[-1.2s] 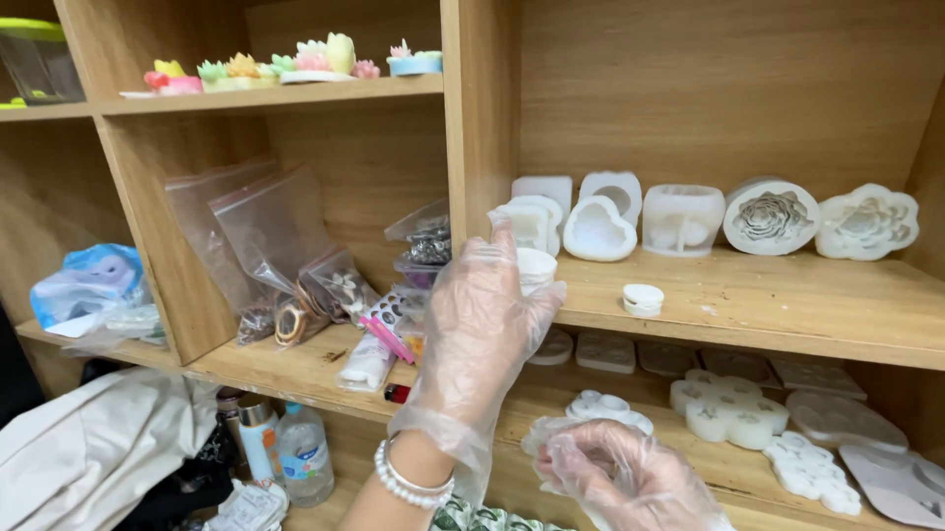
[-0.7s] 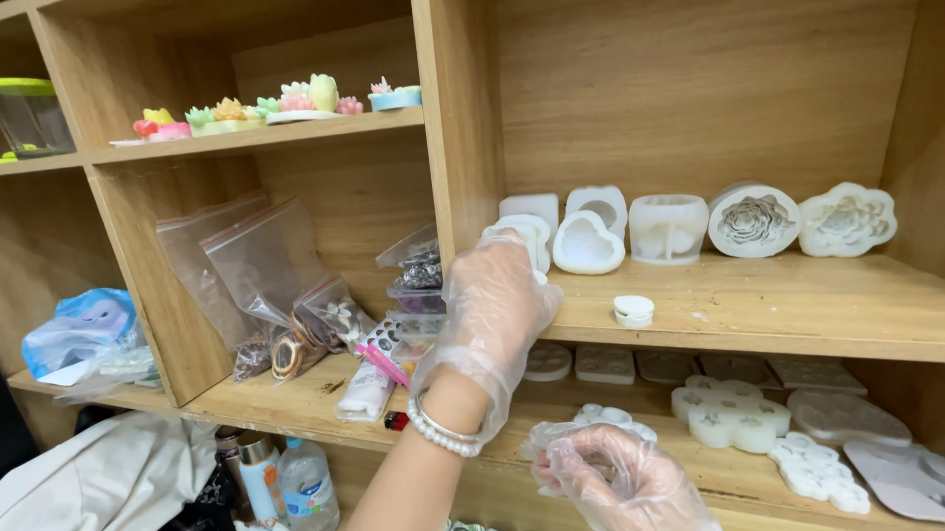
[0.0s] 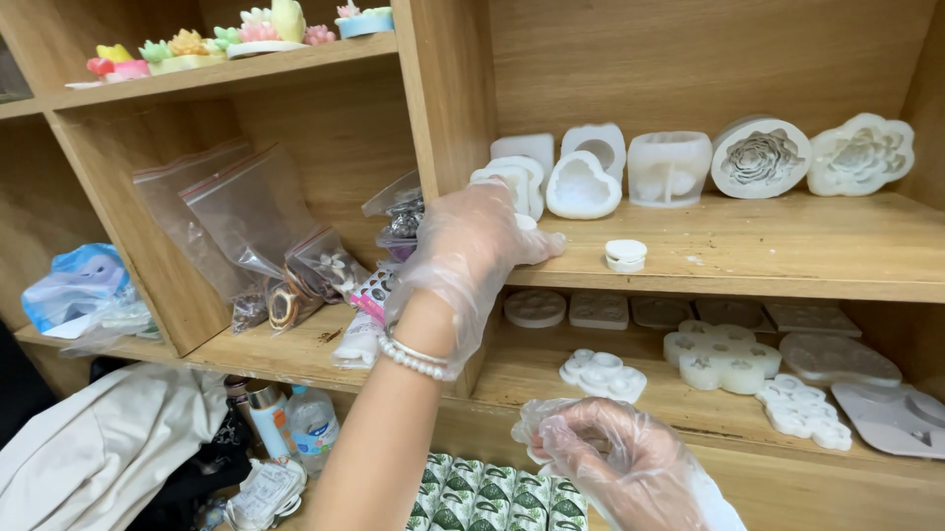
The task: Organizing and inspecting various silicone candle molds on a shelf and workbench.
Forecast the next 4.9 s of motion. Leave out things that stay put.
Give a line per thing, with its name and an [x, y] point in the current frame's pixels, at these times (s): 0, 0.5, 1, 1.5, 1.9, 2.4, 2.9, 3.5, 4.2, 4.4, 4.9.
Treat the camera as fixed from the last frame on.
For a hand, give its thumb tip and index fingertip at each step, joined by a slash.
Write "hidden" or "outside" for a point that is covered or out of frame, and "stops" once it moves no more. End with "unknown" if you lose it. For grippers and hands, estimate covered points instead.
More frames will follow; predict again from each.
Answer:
round white silicone mold: [523, 226] [532, 243] [531, 280] [639, 453] outside outside outside outside outside outside outside
left hand: [559, 247]/[498, 209] [562, 274]/[505, 226] [578, 329]/[515, 233] outside/[644, 393] outside/[668, 512] outside outside outside outside outside outside
right hand: [559, 438]/[548, 435] [584, 336]/[531, 342] [598, 282]/[527, 287] [693, 491]/[654, 482] outside outside outside outside outside outside outside

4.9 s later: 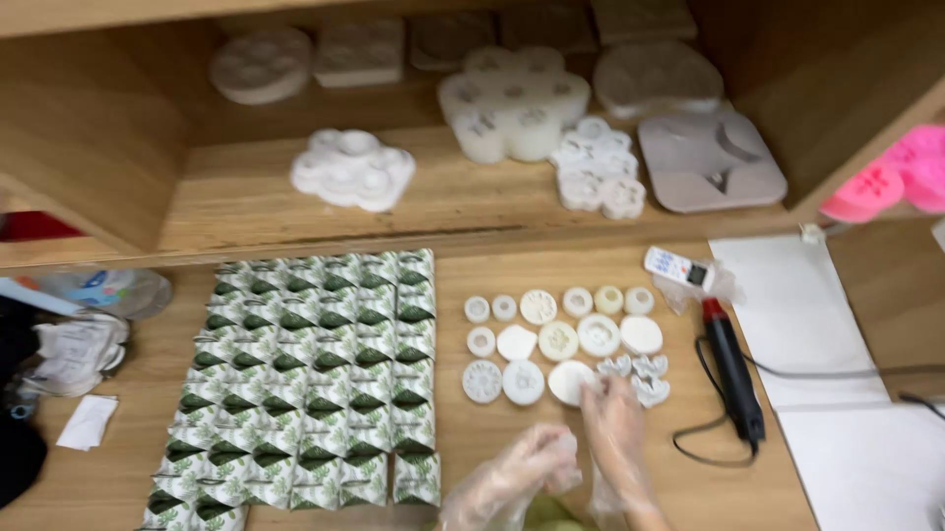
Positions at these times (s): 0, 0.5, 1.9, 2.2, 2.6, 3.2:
translucent rectangular bear mold: hidden hidden hidden hidden [392, 436] [488, 454]
right hand: [584, 389]/[602, 383] [457, 310]/[445, 276] [262, 270]/[270, 212] [240, 462]/[228, 258] [471, 415]/[460, 378] [504, 466]/[491, 466]

